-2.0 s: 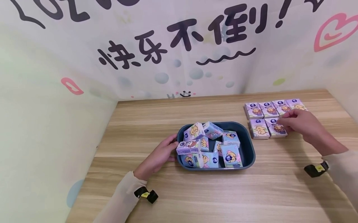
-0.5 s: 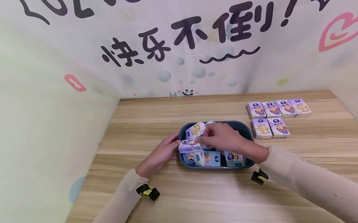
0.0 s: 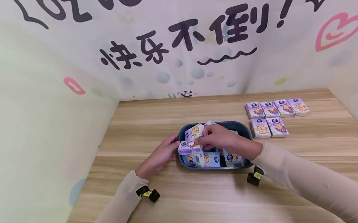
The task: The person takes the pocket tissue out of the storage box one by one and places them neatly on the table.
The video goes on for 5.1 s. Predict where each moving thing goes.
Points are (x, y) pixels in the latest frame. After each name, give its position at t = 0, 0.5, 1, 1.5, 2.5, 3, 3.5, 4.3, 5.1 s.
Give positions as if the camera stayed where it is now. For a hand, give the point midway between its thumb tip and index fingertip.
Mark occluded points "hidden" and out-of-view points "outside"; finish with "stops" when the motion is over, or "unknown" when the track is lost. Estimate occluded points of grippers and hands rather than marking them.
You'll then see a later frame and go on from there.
purple tissue pack with white cat: (190, 147) (201, 146) (221, 128) (254, 120) hidden hidden (293, 125) stops
right hand: (199, 140) (205, 141) (224, 130) (258, 122) unknown

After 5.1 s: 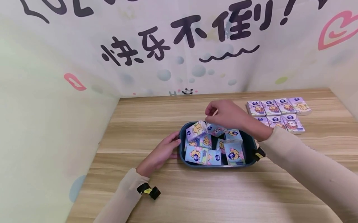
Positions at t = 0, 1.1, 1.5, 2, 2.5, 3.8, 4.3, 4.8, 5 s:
purple tissue pack with yellow dog: (196, 130) (197, 138) (200, 135) (217, 122) (258, 114) hidden hidden hidden (311, 123)
right hand: (205, 118) (200, 135) (201, 134) (220, 123) (262, 113) unknown

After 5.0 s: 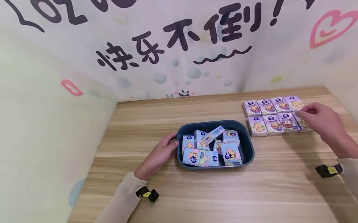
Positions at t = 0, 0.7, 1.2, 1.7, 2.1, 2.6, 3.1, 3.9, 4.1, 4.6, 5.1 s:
blue tissue pack with white cat: (214, 135) (214, 135) (211, 135) (208, 131) (218, 124) (249, 132) (261, 142) (260, 141) stops
right hand: (299, 113) (234, 127) (213, 132) (211, 129) (221, 120) (255, 125) (268, 138) (269, 140) (269, 138) (245, 138) (228, 149)

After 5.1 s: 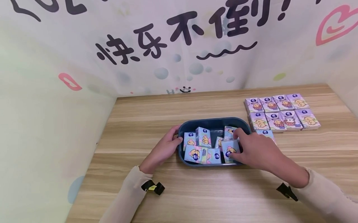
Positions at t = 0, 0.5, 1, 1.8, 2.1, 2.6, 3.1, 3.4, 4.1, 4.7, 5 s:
blue tissue pack with yellow dog: (231, 151) (233, 143) (241, 138) (253, 135) (262, 136) (284, 137) (285, 140) (284, 140) (282, 137) stops
right hand: (231, 147) (233, 149) (240, 143) (253, 133) (263, 133) (285, 135) (285, 137) (283, 138) (267, 131) (231, 138) (224, 137)

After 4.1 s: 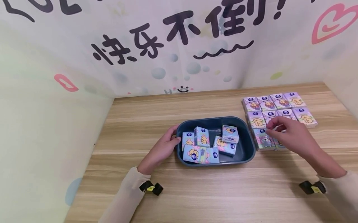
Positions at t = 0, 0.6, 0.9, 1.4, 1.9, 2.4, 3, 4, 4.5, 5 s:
blue tissue pack with yellow dog: (230, 133) (230, 133) (227, 137) (228, 144) (226, 136) (242, 126) (288, 134) (298, 137) stops
right hand: (265, 129) (229, 137) (223, 136) (225, 140) (227, 135) (245, 125) (293, 130) (304, 132) (302, 132) (255, 127)

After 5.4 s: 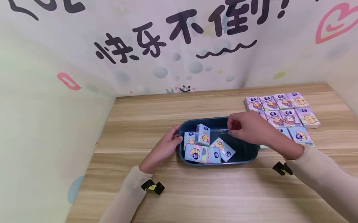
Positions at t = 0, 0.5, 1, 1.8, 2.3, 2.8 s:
blue tissue pack with yellow dog: (223, 149) (223, 150) (223, 150) (228, 152) (231, 150) (237, 142)
right hand: (228, 132) (214, 144) (215, 148) (219, 148) (220, 149) (232, 138)

